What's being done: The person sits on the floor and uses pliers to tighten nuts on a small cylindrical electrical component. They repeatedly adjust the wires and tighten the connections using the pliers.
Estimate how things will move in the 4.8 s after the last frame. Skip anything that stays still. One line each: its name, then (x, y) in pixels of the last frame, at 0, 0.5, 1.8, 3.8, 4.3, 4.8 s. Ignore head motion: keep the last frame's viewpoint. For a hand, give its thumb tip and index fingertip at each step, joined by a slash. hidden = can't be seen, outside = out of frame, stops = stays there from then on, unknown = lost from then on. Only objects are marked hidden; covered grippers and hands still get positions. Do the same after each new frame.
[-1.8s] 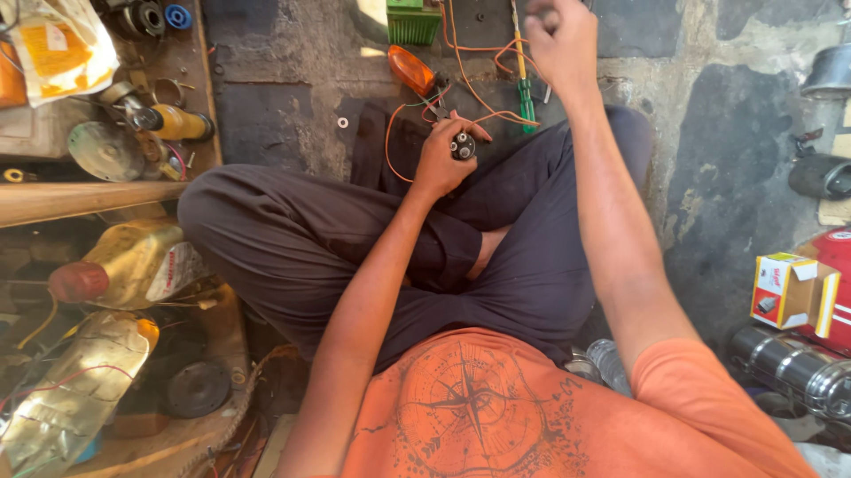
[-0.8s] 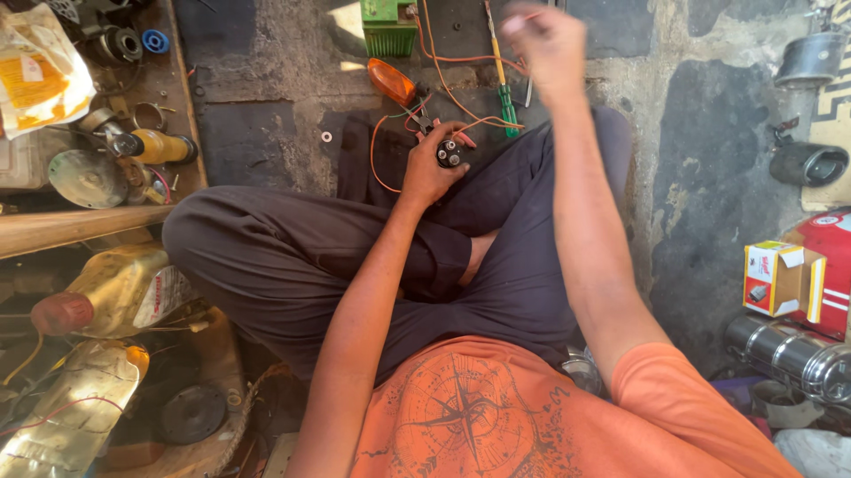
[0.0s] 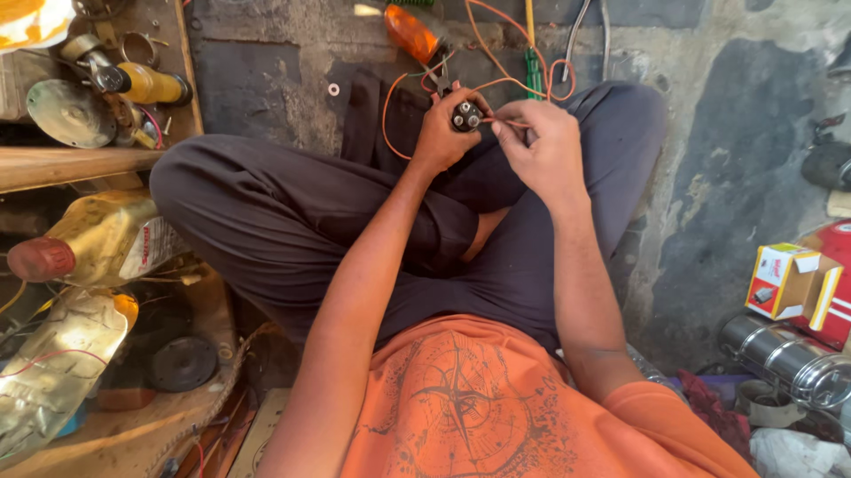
red-orange wire: (556, 77) (566, 57) (562, 56) hidden hidden hidden
left hand: (477, 131)/(480, 110) (478, 131)/(479, 114) (488, 113)/(478, 105) unknown
right hand: (499, 119)/(506, 110) (497, 121)/(506, 119) (503, 112)/(508, 109) (491, 118)/(488, 104) stops

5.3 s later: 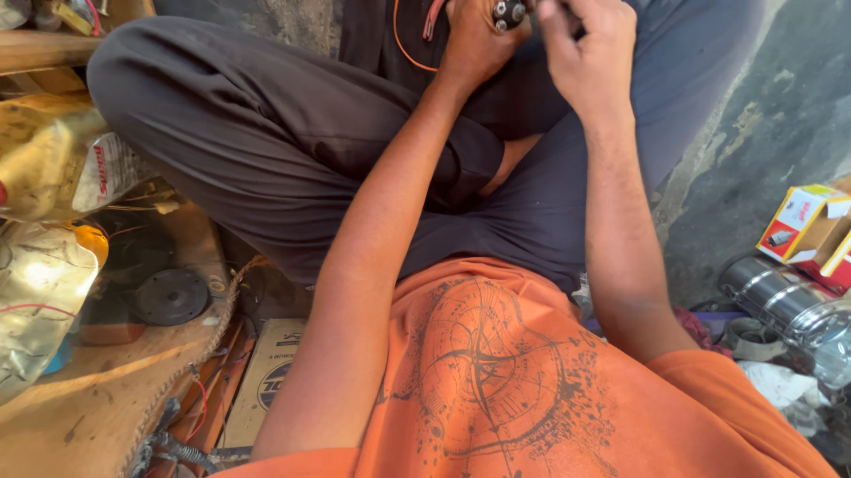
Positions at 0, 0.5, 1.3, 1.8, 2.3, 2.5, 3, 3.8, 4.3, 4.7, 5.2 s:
red-orange wire: hidden hidden hidden hidden hidden hidden (586, 41) hidden hidden (571, 21) (568, 22)
right hand: (550, 4)/(550, 6) (573, 7)/(584, 7) (558, 19)/(571, 28) outside/(608, 25) (569, 1)/(576, 22) (557, 20)/(559, 11) (557, 9)/(563, 16) (552, 19)/(579, 35) (543, 19)/(566, 25) (537, 25)/(552, 8) (534, 20)/(544, 12)

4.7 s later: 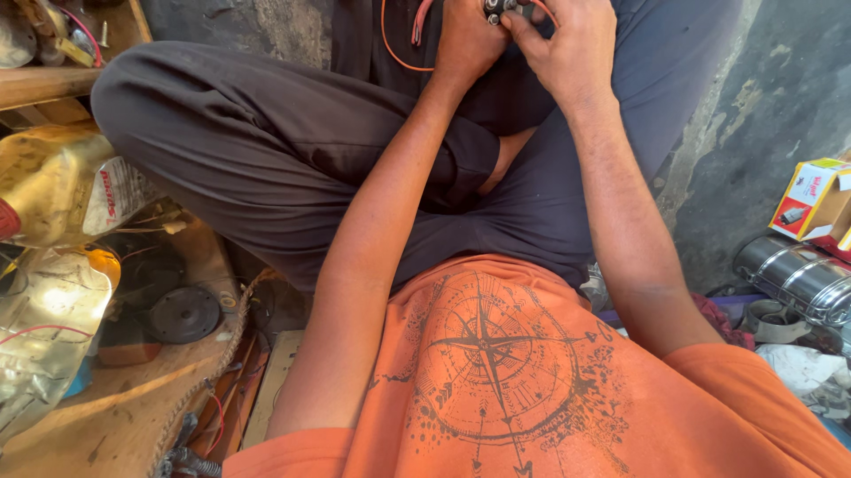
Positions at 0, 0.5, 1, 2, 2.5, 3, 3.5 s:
red-orange wire: (543, 9) (539, 10) (540, 16) (543, 28) (554, 25) (565, 23) (590, 10)
right hand: (510, 16)/outside (506, 12)/(515, 3) outside (530, 14)/(537, 13) outside/(583, 18) (545, 3)/(551, 2) outside/(589, 13)

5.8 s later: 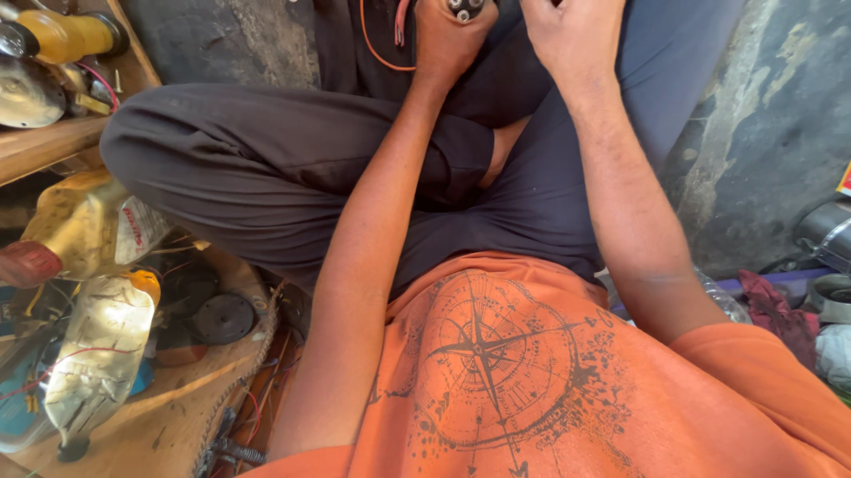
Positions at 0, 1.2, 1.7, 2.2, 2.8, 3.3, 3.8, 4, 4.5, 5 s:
black cylindrical electrical component: (464, 7) (439, 131) (419, 125) (476, 122) (477, 103) (497, 97) (456, 72) (434, 109) (464, 145) (469, 140)
light orange wire: hidden (418, 33) (409, 40) (396, 36) (422, 18) (445, 19) (433, 108) outside (653, 12) (653, 12)
left hand: (488, 2)/(479, 7) (481, 153)/(454, 94) (435, 141)/(426, 89) (499, 149)/(466, 97) (492, 109)/(455, 65) (504, 100)/(474, 69) (470, 78)/(433, 50) (468, 118)/(432, 95) (489, 134)/(454, 116) (492, 130)/(454, 111)

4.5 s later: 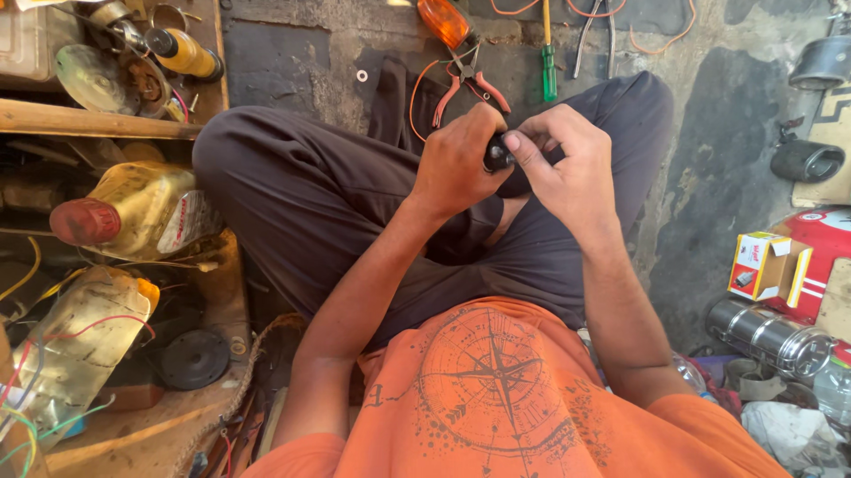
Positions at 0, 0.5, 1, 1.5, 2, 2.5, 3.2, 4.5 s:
black cylindrical electrical component: (499, 153) (501, 151) (505, 153) (502, 151) (505, 152) (508, 157) (507, 160) (421, 102)
left hand: (512, 152)/(496, 129) (511, 153)/(494, 129) (510, 153)/(496, 127) (510, 156)/(496, 127) (512, 154)/(499, 125) (515, 164)/(506, 126) (515, 163)/(507, 125) (454, 96)/(437, 84)
right hand: (508, 136)/(521, 131) (515, 142)/(515, 121) (520, 133)/(526, 108) (512, 145)/(523, 110) (516, 131)/(528, 132) (518, 137)/(530, 137) (516, 136)/(527, 142) (450, 92)/(467, 87)

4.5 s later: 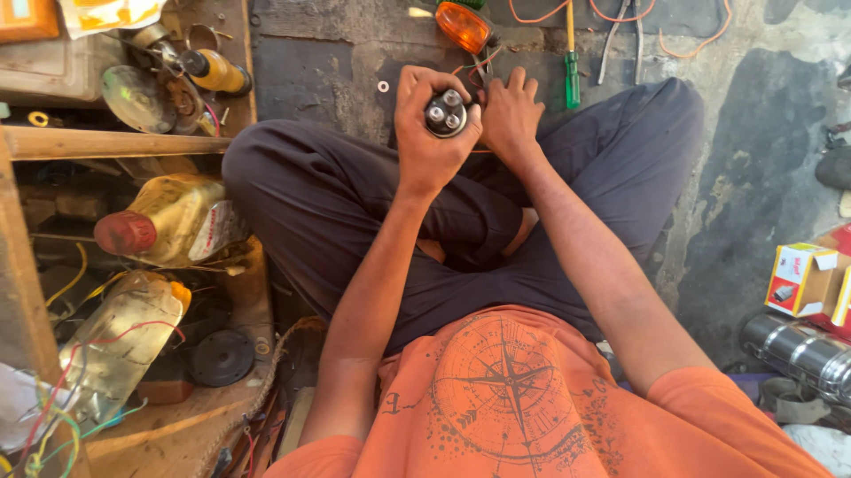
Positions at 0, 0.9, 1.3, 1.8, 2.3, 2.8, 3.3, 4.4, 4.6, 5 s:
black cylindrical electrical component: (445, 114) (448, 116) (464, 128) (476, 141) (479, 143) (480, 148) (482, 158) (495, 176) (493, 181) (491, 204)
pink-handled pliers: (484, 74) (561, 86) (792, 74) (545, 154) (533, 161) (535, 168) (547, 167) (551, 188) (550, 194) (555, 205)
left hand: (479, 108)/(461, 97) (483, 117)/(467, 95) (489, 124)/(481, 110) (491, 133)/(489, 117) (494, 138)/(489, 116) (499, 146)/(495, 122) (500, 178)/(505, 149) (497, 207)/(513, 183) (492, 212)/(508, 190) (485, 240)/(501, 223)
right hand: (477, 99)/(495, 93) (569, 99)/(563, 86) (718, 155)/(767, 90) (551, 176)/(554, 159) (538, 188)/(537, 169) (535, 186)/(541, 174) (548, 184)/(557, 176) (555, 200)/(561, 195) (554, 206)/(563, 202) (566, 219)/(567, 203)

